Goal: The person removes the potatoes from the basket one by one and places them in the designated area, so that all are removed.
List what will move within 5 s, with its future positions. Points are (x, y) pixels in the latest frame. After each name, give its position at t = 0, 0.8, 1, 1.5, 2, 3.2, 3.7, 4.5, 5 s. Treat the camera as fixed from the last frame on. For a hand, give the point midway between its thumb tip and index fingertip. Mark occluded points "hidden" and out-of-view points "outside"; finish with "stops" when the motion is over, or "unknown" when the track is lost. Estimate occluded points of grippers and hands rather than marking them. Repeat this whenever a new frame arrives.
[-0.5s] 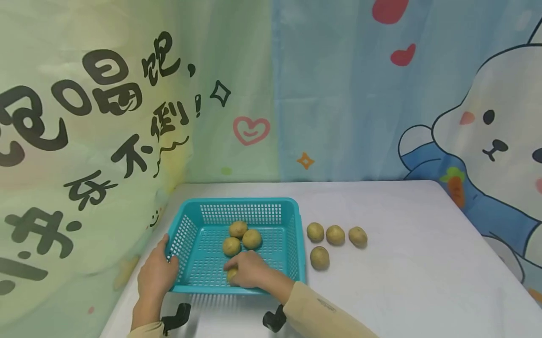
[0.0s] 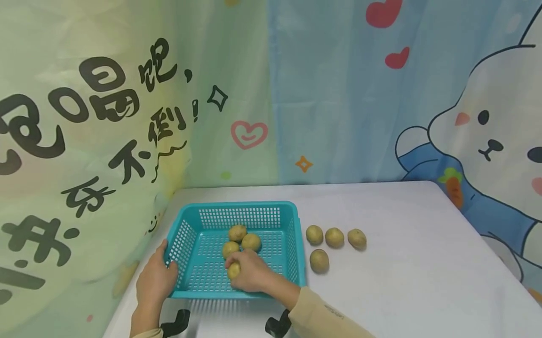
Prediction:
yellow potato: (235, 270) (258, 257) (270, 254) (302, 247) (333, 257) (343, 261) stops
right hand: (239, 275) (259, 255) (270, 251) (303, 245) (332, 252) (345, 256) (347, 256) (332, 246) (304, 224)

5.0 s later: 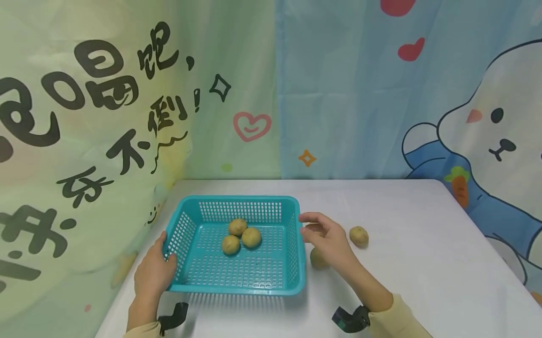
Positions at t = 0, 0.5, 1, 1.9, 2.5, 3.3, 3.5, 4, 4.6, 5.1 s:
yellow potato: (251, 238) (251, 238) (251, 238) (249, 239) (251, 240) (253, 240) (249, 236) (253, 221) (289, 225) (324, 229)
right hand: (306, 221) (264, 212) (251, 212) (252, 235) (254, 236) (258, 238) (255, 234) (256, 221) (290, 222) (325, 225)

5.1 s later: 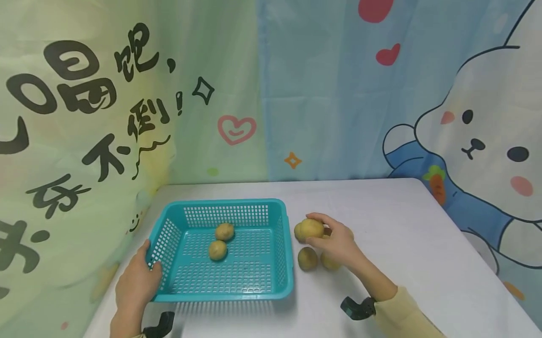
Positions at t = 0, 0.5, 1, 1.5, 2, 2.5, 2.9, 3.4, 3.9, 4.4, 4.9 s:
yellow potato: (312, 229) (345, 248) (354, 258) (359, 260) stops
right hand: (313, 225) (344, 241) (354, 252) (358, 253) (357, 254) (360, 254) (375, 247) (329, 235) (273, 211) (251, 203) (230, 224)

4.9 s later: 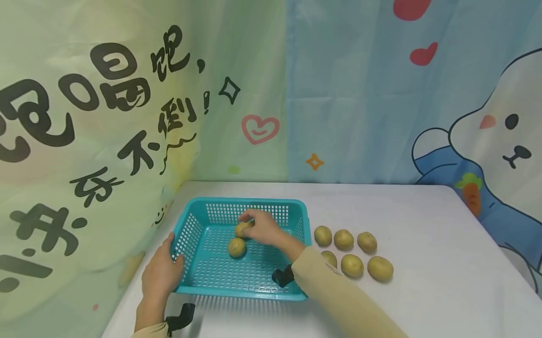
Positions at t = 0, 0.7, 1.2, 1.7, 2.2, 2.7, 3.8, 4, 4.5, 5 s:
yellow potato: (237, 247) (236, 248) (239, 249) (239, 253) (241, 258) (239, 242) (320, 262) (328, 272) (330, 293) (331, 295)
right hand: (249, 223) (242, 245) (248, 249) (243, 253) (245, 257) (243, 245) (319, 259) (328, 269) (332, 289) (332, 291)

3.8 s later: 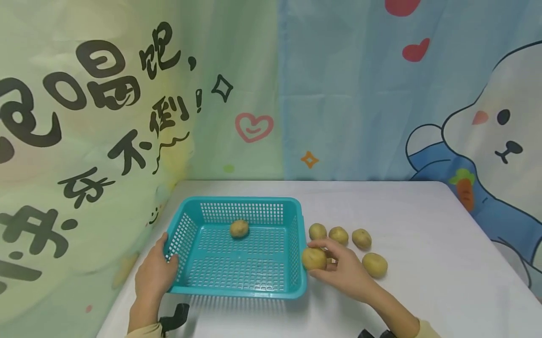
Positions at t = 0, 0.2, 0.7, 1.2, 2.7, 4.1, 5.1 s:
yellow potato: (314, 259) (322, 269) (325, 290) stops
right hand: (314, 256) (323, 266) (327, 285) (327, 287) (290, 221) (238, 224) (239, 237)

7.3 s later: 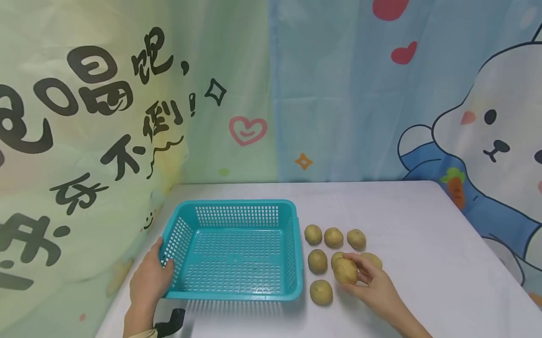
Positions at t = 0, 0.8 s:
yellow potato: (345, 271) (368, 298)
right hand: (345, 265) (368, 291)

